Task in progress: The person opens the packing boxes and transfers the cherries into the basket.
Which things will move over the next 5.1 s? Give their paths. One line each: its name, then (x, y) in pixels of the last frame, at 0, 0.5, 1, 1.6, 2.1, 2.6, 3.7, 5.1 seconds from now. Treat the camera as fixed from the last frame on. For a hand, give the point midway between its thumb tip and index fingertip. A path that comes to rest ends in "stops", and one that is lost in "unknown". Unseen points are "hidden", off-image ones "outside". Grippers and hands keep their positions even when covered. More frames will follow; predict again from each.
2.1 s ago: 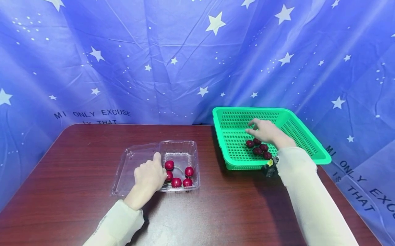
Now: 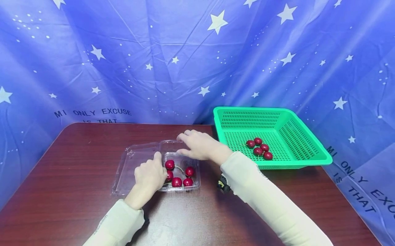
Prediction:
red cherry: (170, 165) (170, 165) (169, 166) hidden hidden hidden (173, 162) (207, 126)
right hand: (183, 146) (175, 161) (174, 167) (175, 168) (175, 169) (176, 170) (177, 165) (209, 128)

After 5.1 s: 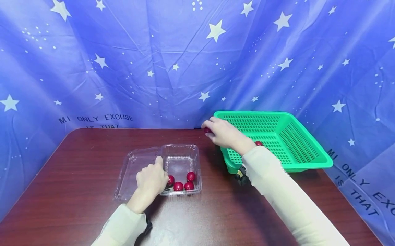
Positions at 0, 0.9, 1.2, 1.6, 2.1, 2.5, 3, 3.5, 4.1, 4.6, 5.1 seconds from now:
red cherry: (207, 130) (233, 123) (239, 124) (247, 126) (252, 130) (256, 137) (258, 143) (259, 146) stops
right hand: (209, 132) (237, 125) (243, 126) (251, 128) (257, 132) (263, 138) (264, 141) (265, 143) (265, 144) (265, 140) (257, 134)

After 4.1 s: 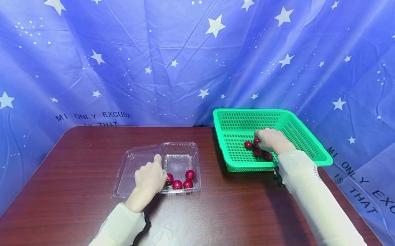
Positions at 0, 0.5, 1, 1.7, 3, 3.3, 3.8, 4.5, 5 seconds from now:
right hand: (265, 142) (264, 138) (257, 132) (233, 123) (189, 161) (190, 170) (192, 174) stops

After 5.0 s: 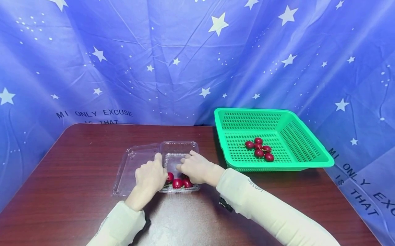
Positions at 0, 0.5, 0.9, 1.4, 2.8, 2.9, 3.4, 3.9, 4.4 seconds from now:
red cherry: (187, 175) (187, 174) (186, 171) (187, 167) (205, 136) (208, 134) (223, 127) (237, 125) (243, 127)
right hand: (191, 174) (190, 174) (189, 169) (190, 166) (208, 140) (211, 137) (225, 130) (236, 127) (245, 130)

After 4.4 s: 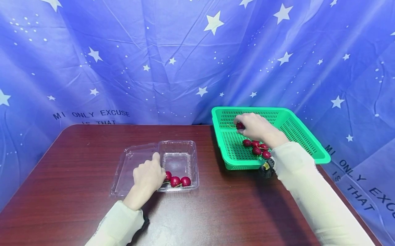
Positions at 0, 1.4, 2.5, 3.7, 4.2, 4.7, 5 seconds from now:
red cherry: (240, 126) (248, 138) (248, 144) (246, 149) stops
right hand: (242, 129) (255, 141) (256, 144) (255, 139) (252, 135) (247, 131) (242, 128)

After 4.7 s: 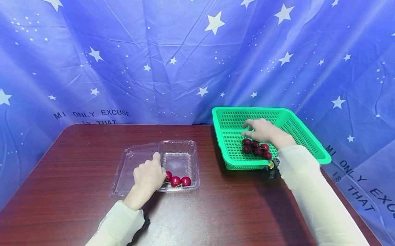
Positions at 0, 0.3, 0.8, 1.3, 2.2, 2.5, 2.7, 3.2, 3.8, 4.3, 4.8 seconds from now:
right hand: (248, 131) (243, 128) (228, 130) (206, 143) (189, 174) (188, 179) stops

